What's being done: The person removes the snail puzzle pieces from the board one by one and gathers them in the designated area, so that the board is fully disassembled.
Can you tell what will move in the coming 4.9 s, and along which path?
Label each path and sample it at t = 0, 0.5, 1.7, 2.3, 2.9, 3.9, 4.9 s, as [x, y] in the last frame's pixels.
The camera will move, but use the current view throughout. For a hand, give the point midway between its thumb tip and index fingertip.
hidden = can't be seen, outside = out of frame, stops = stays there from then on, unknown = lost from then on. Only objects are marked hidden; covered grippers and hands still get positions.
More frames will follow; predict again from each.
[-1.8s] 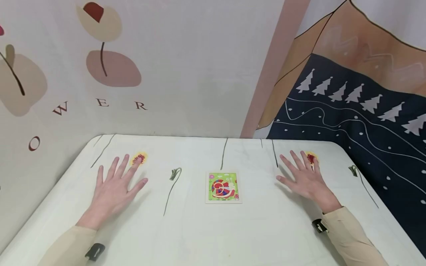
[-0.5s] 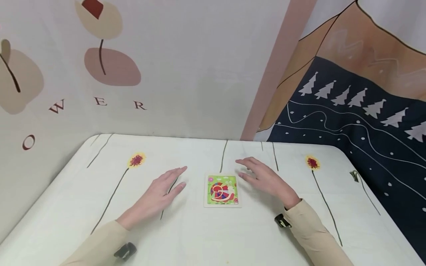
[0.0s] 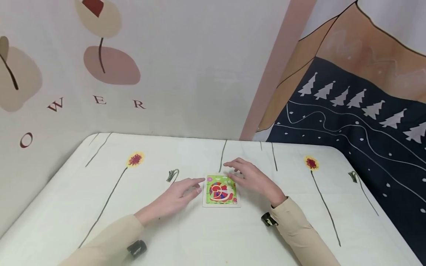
green corner puzzle piece with pink flower: [211, 180] [211, 180] [211, 180] [212, 179] [212, 179] [213, 179] [227, 172]
left hand: [197, 185] [202, 190] [205, 197] stops
right hand: [220, 171] [215, 176] [207, 180] [205, 179] [207, 180] [208, 175] [223, 168]

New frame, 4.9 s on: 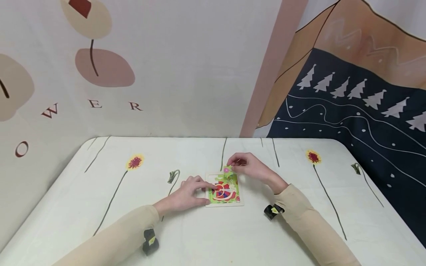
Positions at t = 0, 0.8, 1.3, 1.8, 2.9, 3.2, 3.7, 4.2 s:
green corner puzzle piece with pink flower: [228, 171] [242, 167] [248, 167] [249, 168] [249, 170] [249, 170] hidden hidden
right hand: [224, 167] [238, 163] [244, 163] [245, 163] [238, 166] [234, 167] [224, 172] [216, 177]

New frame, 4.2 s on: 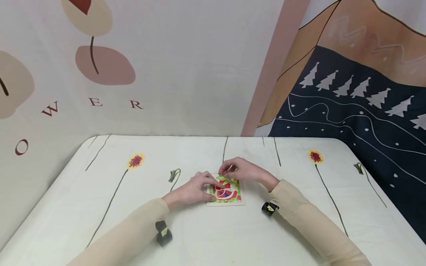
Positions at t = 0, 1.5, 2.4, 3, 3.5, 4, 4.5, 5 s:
green edge puzzle piece with red tip: [225, 178] [223, 177] [223, 177] [224, 175] [228, 173] [240, 168] [252, 168] [261, 167]
right hand: [217, 176] [214, 178] [216, 174] [217, 171] [222, 168] [234, 164] [246, 164] [255, 163]

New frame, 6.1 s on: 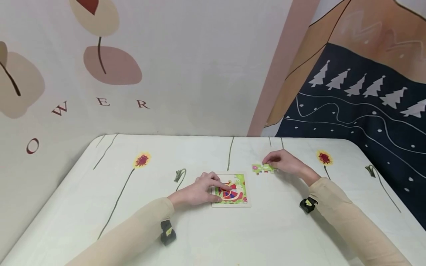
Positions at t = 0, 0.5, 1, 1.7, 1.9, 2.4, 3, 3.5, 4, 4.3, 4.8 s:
right hand: [260, 164] [261, 162] [252, 167] [242, 173] [239, 174] [232, 177] [231, 180] [231, 179] [232, 177] [233, 173] [238, 169]

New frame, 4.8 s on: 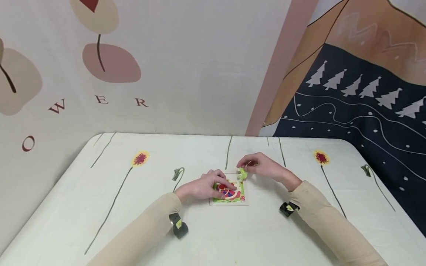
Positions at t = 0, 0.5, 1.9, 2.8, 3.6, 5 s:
green corner puzzle piece with white spots: [242, 174] [249, 175] [275, 171] [277, 170] [276, 169] hidden
left hand: [224, 195] [224, 195] [224, 195] [224, 195] [224, 195] [215, 189]
right hand: [236, 168] [243, 169] [269, 166] [271, 165] [271, 165] [250, 172]

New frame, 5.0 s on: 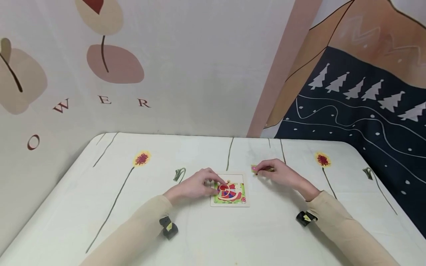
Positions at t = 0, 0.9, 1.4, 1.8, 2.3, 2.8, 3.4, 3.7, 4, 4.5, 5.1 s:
green and white puzzle piece with red patch: [239, 188] [239, 188] [239, 187] [239, 187] [239, 187] [242, 185] [254, 181] [261, 180] [269, 183] [278, 181] [281, 181]
left hand: [216, 190] [217, 194] [221, 197] stops
right hand: [251, 173] [238, 184] [239, 185] [239, 185] [239, 184] [243, 180] [254, 177] [262, 177] [269, 179] [278, 177] [279, 176]

